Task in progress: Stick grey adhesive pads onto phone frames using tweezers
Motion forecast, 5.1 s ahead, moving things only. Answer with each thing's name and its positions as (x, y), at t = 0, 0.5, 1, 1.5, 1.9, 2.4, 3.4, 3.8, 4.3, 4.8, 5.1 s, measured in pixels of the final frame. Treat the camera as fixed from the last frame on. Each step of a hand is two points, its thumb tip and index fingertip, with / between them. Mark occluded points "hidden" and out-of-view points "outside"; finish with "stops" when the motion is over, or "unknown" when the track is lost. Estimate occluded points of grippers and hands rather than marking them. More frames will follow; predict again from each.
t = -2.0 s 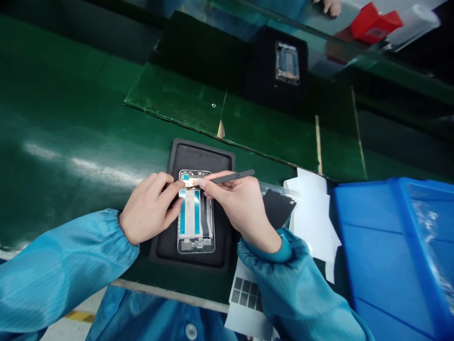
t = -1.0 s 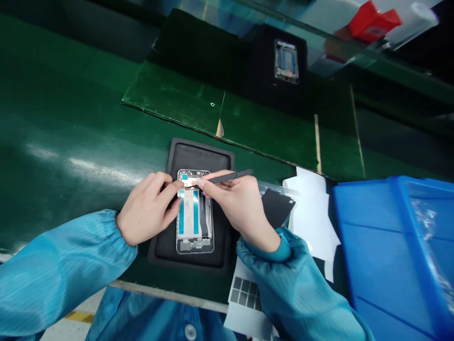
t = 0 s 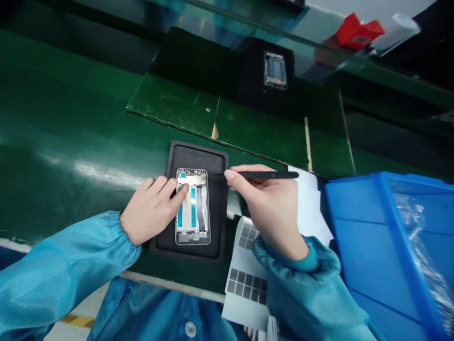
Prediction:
black tweezers: (258, 174) (338, 205) (342, 205) (328, 212) (327, 215) (326, 212) (330, 208) (336, 212) (340, 268) (317, 258) (319, 259)
black tray with phone frame: (192, 202) (189, 206) (127, 212) hidden hidden hidden hidden hidden hidden hidden hidden
black tray with phone frame: (272, 71) (272, 71) (272, 71) (272, 71) (285, 59) (255, 65) (190, 169) (161, 216) (189, 224) stops
left hand: (178, 200)/(187, 186) (147, 188)/(142, 188) (76, 139)/(74, 150) (283, 124)/(282, 111) (281, 118)/(280, 104) (235, 106)/(234, 99) unknown
right hand: (225, 172)/(229, 171) (306, 191)/(305, 189) (323, 193)/(315, 190) (324, 204)/(318, 200) (321, 205)/(319, 203) (317, 203)/(317, 201) (314, 196)/(310, 192) (318, 197)/(314, 194) (306, 252)/(305, 249) (293, 249)/(291, 243) (293, 249)/(291, 243)

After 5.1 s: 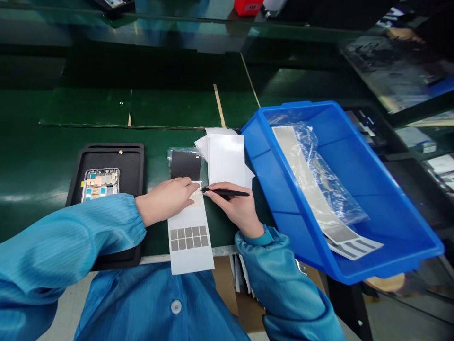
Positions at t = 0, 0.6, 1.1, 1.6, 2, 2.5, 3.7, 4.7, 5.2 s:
black tweezers: (226, 192) (225, 192) (238, 198) (182, 211) (160, 204) (138, 186) (126, 186) (128, 188) (152, 190)
small grey adhesive pad: hidden (199, 191) (198, 202) (145, 215) (129, 210) (113, 193) (110, 193) (113, 194) (116, 192)
left hand: (191, 199)/(196, 189) (191, 200)/(196, 189) (189, 213)/(196, 187) (139, 212)/(143, 215) (109, 210)/(118, 197) (93, 241)/(97, 224) (96, 218)/(91, 190) (101, 221)/(106, 196) (105, 222)/(112, 197)
right hand: (207, 192)/(208, 189) (207, 192)/(208, 189) (213, 197)/(217, 194) (161, 213)/(163, 207) (142, 208)/(142, 203) (118, 189)/(126, 186) (109, 190)/(111, 190) (111, 192)/(113, 190) (133, 191)/(136, 190)

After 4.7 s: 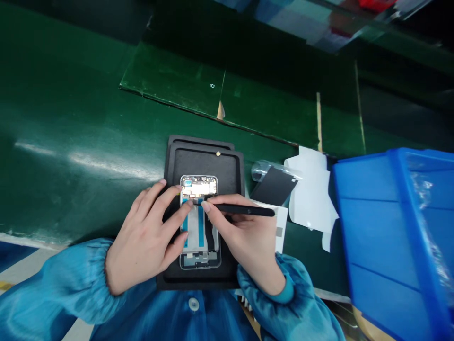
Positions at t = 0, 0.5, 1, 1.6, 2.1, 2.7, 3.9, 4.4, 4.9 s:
black tweezers: (237, 208) (277, 226) (384, 223) (373, 195) (342, 193) (342, 195) (314, 201) (235, 183) (231, 180)
left hand: (181, 230)/(192, 203) (185, 232)/(194, 205) (186, 235)/(187, 213) (272, 177)/(276, 157) (281, 172)/(274, 173) (287, 174)/(277, 178) (195, 189)/(198, 179) (177, 206)/(187, 191) (177, 204)/(188, 190)
right hand: (206, 204)/(207, 202) (238, 213)/(242, 212) (333, 203)/(339, 201) (345, 182)/(345, 179) (317, 183)/(321, 178) (314, 185)/(321, 181) (272, 203)/(272, 200) (204, 187)/(209, 188) (200, 187)/(205, 187)

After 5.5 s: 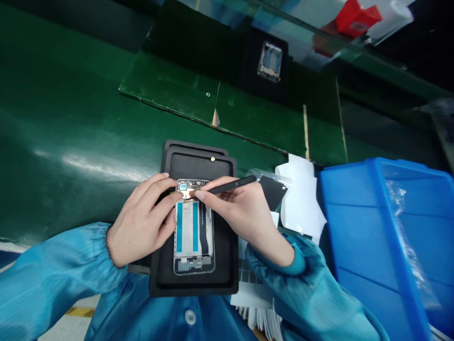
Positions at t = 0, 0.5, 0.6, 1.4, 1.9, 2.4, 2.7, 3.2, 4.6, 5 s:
black tweezers: (226, 186) (259, 191) (286, 208) (358, 215) (345, 201) (334, 204) (339, 209) (339, 211) (342, 206) (233, 190)
black tray with phone frame: (196, 223) (196, 223) (196, 223) (163, 207) (130, 191) (130, 191) (130, 191) hidden hidden hidden
left hand: (172, 209)/(184, 194) (178, 220)/(189, 200) (174, 213)/(179, 192) unknown
right hand: (195, 191)/(199, 192) (224, 190)/(227, 187) (246, 201)/(250, 198) (335, 206)/(326, 200) (327, 191)/(321, 187) (314, 195)/(314, 189) (317, 198)/(320, 193) (314, 198)/(321, 194) (311, 192)/(307, 189) (205, 190)/(207, 190)

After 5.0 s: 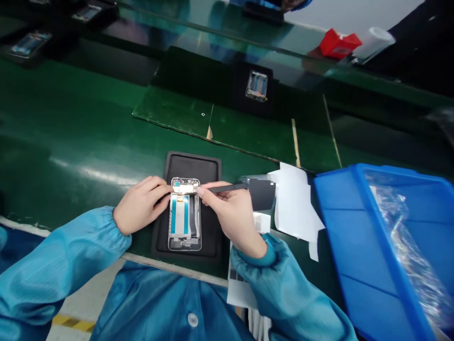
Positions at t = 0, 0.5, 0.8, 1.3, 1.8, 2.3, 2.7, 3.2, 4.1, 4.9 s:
black tweezers: (220, 189) (209, 187) (210, 186) (209, 187) (269, 204) (299, 275) (297, 293) (300, 294) (328, 298) (253, 258)
small grey adhesive pad: hidden hidden hidden hidden hidden (255, 268) (255, 268) (255, 268) (257, 271) (205, 247)
left hand: (171, 196)/(174, 193) (172, 198)/(178, 192) (171, 198)/(178, 191) (172, 200)/(180, 191) (172, 206)/(180, 196) (249, 244)/(248, 242) (246, 251)/(252, 240) (250, 252)/(254, 241) (269, 271)/(269, 263) (201, 240)/(206, 244)
right hand: (197, 188)/(200, 190) (189, 187)/(192, 188) (189, 187)/(191, 188) (189, 188)/(191, 188) (237, 196)/(242, 193) (269, 265)/(272, 259) (266, 277)/(273, 274) (271, 278)/(276, 275) (286, 280)/(297, 282) (221, 247)/(225, 248)

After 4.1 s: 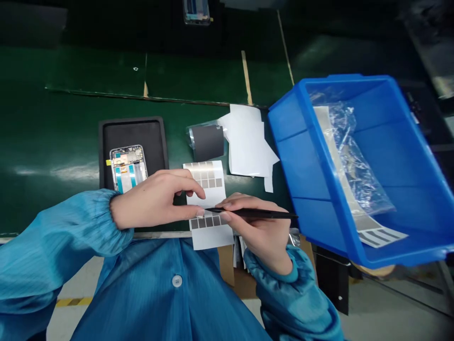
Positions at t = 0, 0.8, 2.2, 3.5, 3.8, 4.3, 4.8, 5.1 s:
black tweezers: (250, 213) (175, 199) (148, 157) (148, 158) (156, 156) (211, 151) (256, 131) (250, 134)
black tray with phone frame: (133, 169) (133, 169) (133, 169) (133, 169) (133, 169) (133, 169) (48, 155) (16, 127)
small grey adhesive pad: (202, 212) (148, 206) (131, 167) (129, 167) (129, 165) hidden hidden hidden
left hand: (202, 208)/(205, 202) (135, 199)/(140, 202) (114, 173)/(118, 163) (117, 176)/(123, 168) (118, 178)/(126, 167) (114, 182)/(118, 172) (16, 145)/(21, 137) (116, 86)/(115, 81)
right hand: (219, 211)/(224, 209) (153, 200)/(155, 199) (130, 163)/(133, 161) (130, 164)/(133, 162) (136, 160)/(138, 158) (182, 151)/(188, 147) (232, 126)/(234, 125) (232, 129)/(230, 129)

